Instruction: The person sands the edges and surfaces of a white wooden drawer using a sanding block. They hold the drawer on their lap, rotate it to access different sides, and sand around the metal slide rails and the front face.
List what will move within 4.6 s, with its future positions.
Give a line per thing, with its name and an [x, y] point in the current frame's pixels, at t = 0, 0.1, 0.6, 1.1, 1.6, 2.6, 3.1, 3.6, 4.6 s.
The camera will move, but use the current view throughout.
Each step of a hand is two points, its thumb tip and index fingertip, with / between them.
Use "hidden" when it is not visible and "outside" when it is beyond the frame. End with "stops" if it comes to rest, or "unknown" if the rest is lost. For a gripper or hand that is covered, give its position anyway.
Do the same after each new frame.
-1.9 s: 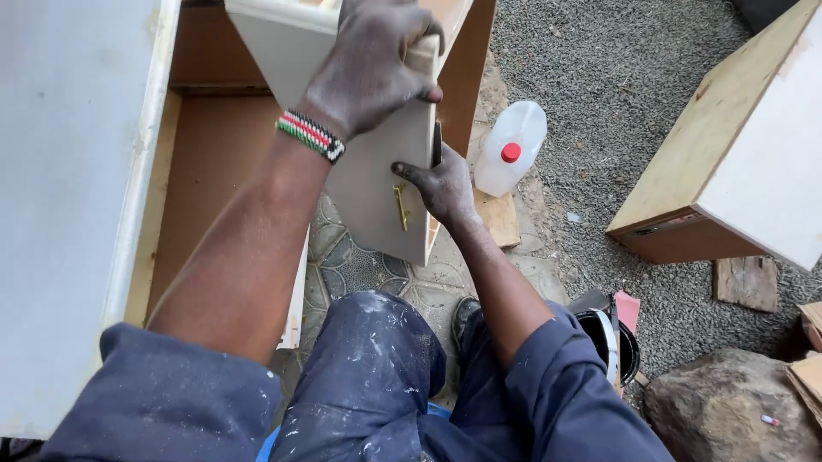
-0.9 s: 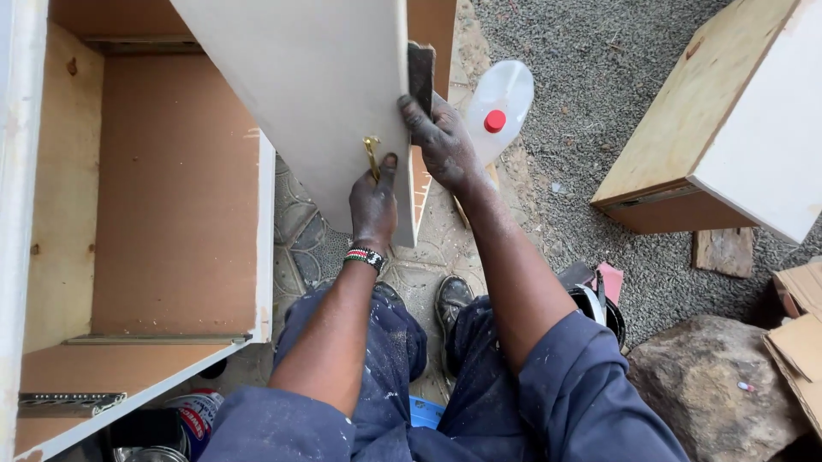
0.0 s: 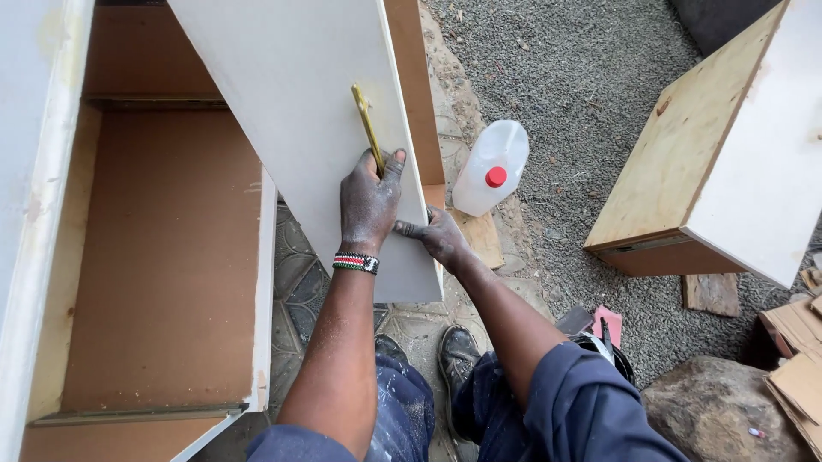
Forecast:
white-fronted wooden drawer with gold handle: [340, 115] [342, 112] [342, 130] [361, 157] [379, 166] [368, 212] [365, 197] [370, 205] [397, 333]
left hand: [399, 144]/[393, 171] [396, 148]/[398, 166] [376, 131]/[385, 149] [377, 149]/[384, 148] [385, 167]/[383, 151] [359, 293]/[332, 234] [345, 238]/[326, 199] [201, 157]/[150, 137] [348, 260]/[187, 256]
right hand: [377, 225]/[396, 221] [379, 208]/[397, 216] [383, 192]/[396, 215] [375, 207]/[388, 229] [385, 203]/[395, 228] [390, 328]/[383, 314] [369, 313]/[360, 288] [344, 225]/[368, 203] [392, 301]/[429, 291]

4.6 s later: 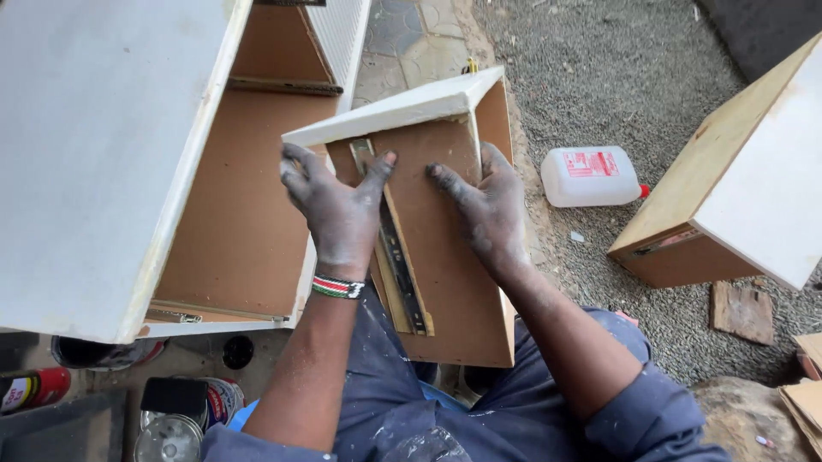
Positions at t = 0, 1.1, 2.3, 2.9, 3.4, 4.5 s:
white-fronted wooden drawer with gold handle: [417, 212] [430, 242] [425, 249] [419, 249] [417, 240] [430, 235]
dark sandpaper-wrapped sanding block: hidden [503, 228] [475, 219] [478, 191] [612, 142] [468, 235]
left hand: [391, 159]/[289, 142] [463, 125]/[472, 122] [459, 129]/[461, 134] [449, 136]/[459, 134] [439, 138]/[452, 143] [443, 155]/[415, 125]
right hand: [416, 166]/[443, 173] [523, 200]/[566, 173] [497, 255]/[481, 189] [493, 173]/[492, 157] [623, 136]/[632, 162] [434, 281]/[466, 193]

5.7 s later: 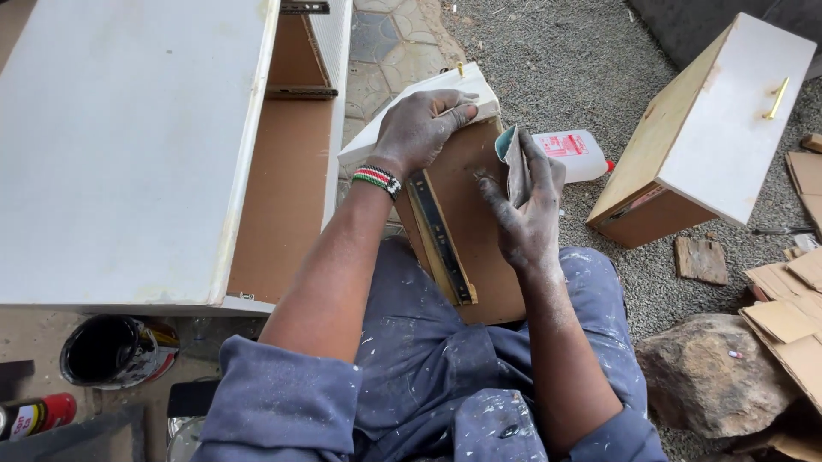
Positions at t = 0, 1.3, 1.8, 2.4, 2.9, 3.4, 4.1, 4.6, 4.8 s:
white-fronted wooden drawer with gold handle: [450, 193] [449, 181] [443, 175] [457, 183] [454, 182] [449, 188] [454, 204] stops
dark sandpaper-wrapped sanding block: [512, 163] [449, 156] [466, 148] [546, 166] [510, 140] [491, 147] [505, 139] stops
left hand: [475, 104]/[476, 107] [455, 74]/[474, 108] [461, 86]/[478, 113] [464, 108]/[476, 105] [511, 95]/[468, 117] [497, 93]/[464, 120] [494, 98]/[456, 124] [491, 99]/[456, 122] [487, 100]/[459, 124]
right hand: [480, 181]/[525, 130] [437, 185]/[477, 115] [464, 184]/[489, 113] [535, 161]/[564, 152] [508, 143]/[511, 122] [490, 152]/[480, 147] [511, 128]/[530, 133] [516, 128]/[513, 136] [517, 126]/[512, 127]

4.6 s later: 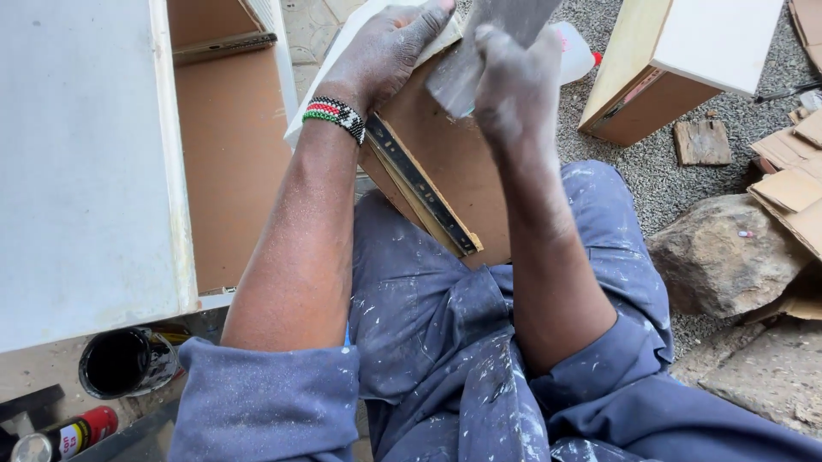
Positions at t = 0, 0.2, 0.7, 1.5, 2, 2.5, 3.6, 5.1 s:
white-fronted wooden drawer with gold handle: [430, 141] [429, 141] [419, 134] [451, 111] [434, 132] [424, 138] [411, 135] [425, 132]
dark sandpaper-wrapped sanding block: [488, 49] [480, 49] [455, 104] [447, 143] [500, 108] [471, 72] [464, 136] [496, 156]
left hand: [449, 3]/[412, 44] [444, 4]/[416, 45] [439, 6]/[423, 48] [426, 14]/[429, 23] [430, 43]/[391, 43] [417, 65]/[414, 7] [427, 32]/[425, 60] [433, 29]/[428, 11]
right hand: [485, 34]/[483, 46] [486, 32]/[480, 34] [453, 108]/[474, 112] [441, 141]/[429, 143] [487, 104]/[550, 38] [434, 49]/outside [428, 144]/[493, 85] [456, 149]/[535, 100]

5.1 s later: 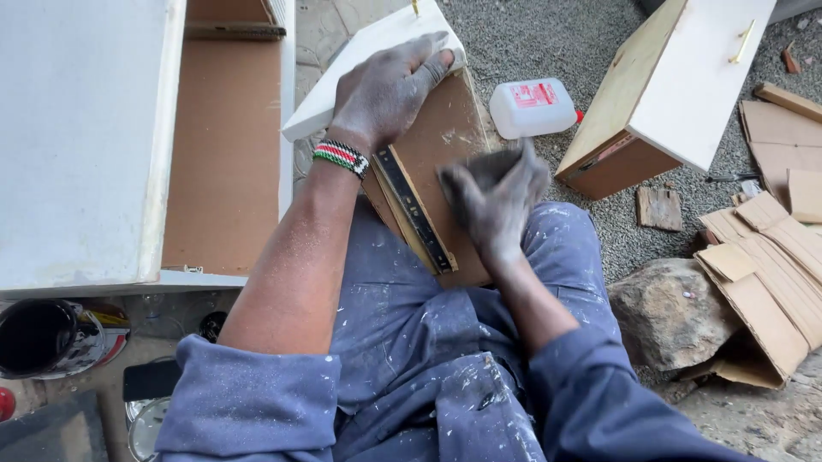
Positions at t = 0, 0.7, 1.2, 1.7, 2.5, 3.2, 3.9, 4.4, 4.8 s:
white-fronted wooden drawer with gold handle: [424, 148] [415, 149] [428, 147] [440, 165] [440, 117] [522, 84] [516, 106] [514, 111] [510, 118]
dark sandpaper-wrapped sanding block: [485, 184] [484, 120] [483, 207] [468, 155] [493, 148] [527, 144] [537, 117] [579, 65] [579, 77]
left hand: [451, 53]/[447, 37] [450, 52]/[442, 34] [457, 54]/[412, 91] [432, 77]/[406, 98] [437, 153]/[375, 117] [491, 117]/[436, 73] [472, 110]/[435, 80] [474, 107]/[437, 78] [476, 104]/[439, 74]
right hand: [449, 170]/[529, 139] [451, 94]/[528, 62] [456, 201]/[522, 165] [448, 126]/[503, 119] [496, 141]/[511, 149] [486, 190]/[494, 152] [495, 137]/[528, 82] [526, 101]/[559, 32] [537, 103]/[563, 44]

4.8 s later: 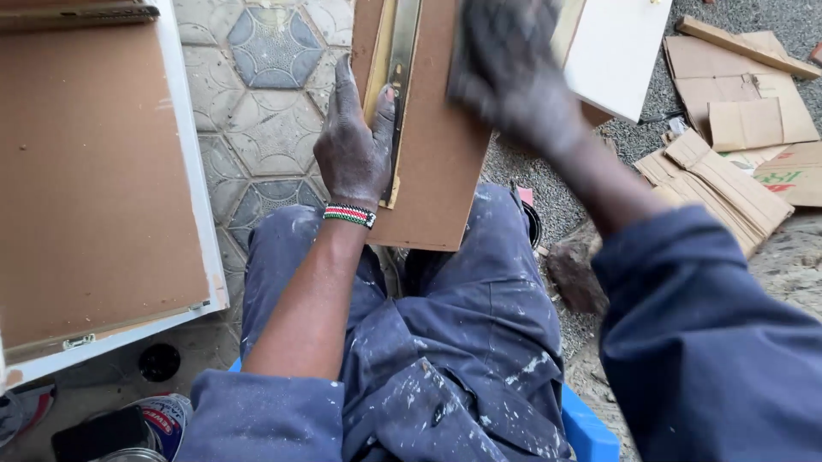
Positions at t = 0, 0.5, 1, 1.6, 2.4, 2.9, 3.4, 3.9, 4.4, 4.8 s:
white-fronted wooden drawer with gold handle: [430, 103] [432, 78] [432, 88] [419, 112] [416, 92] [413, 101] [415, 109] [424, 103] [430, 110] [420, 136]
dark sandpaper-wrapped sanding block: [498, 49] [461, 173] [492, 72] [471, 66] [437, 189] [428, 199] [466, 61] [466, 99] [472, 96] [474, 94]
left hand: [390, 91]/[341, 59] [381, 93]/[336, 61] [399, 97]/[347, 91] [375, 99]/[347, 117] [375, 104]/[338, 107] [373, 107]/[331, 104] [378, 111]/[340, 112] [383, 109]/[345, 104] [387, 107]/[342, 101] [387, 104]/[346, 98]
right hand: [457, 83]/[476, 11] [431, 195]/[502, 103] [489, 94]/[480, 44] [438, 117]/[424, 48] [409, 222]/[398, 180] [391, 233]/[384, 187] [393, 107]/[441, 20] [431, 129]/[431, 113] [440, 120]/[443, 104] [438, 111]/[435, 96]

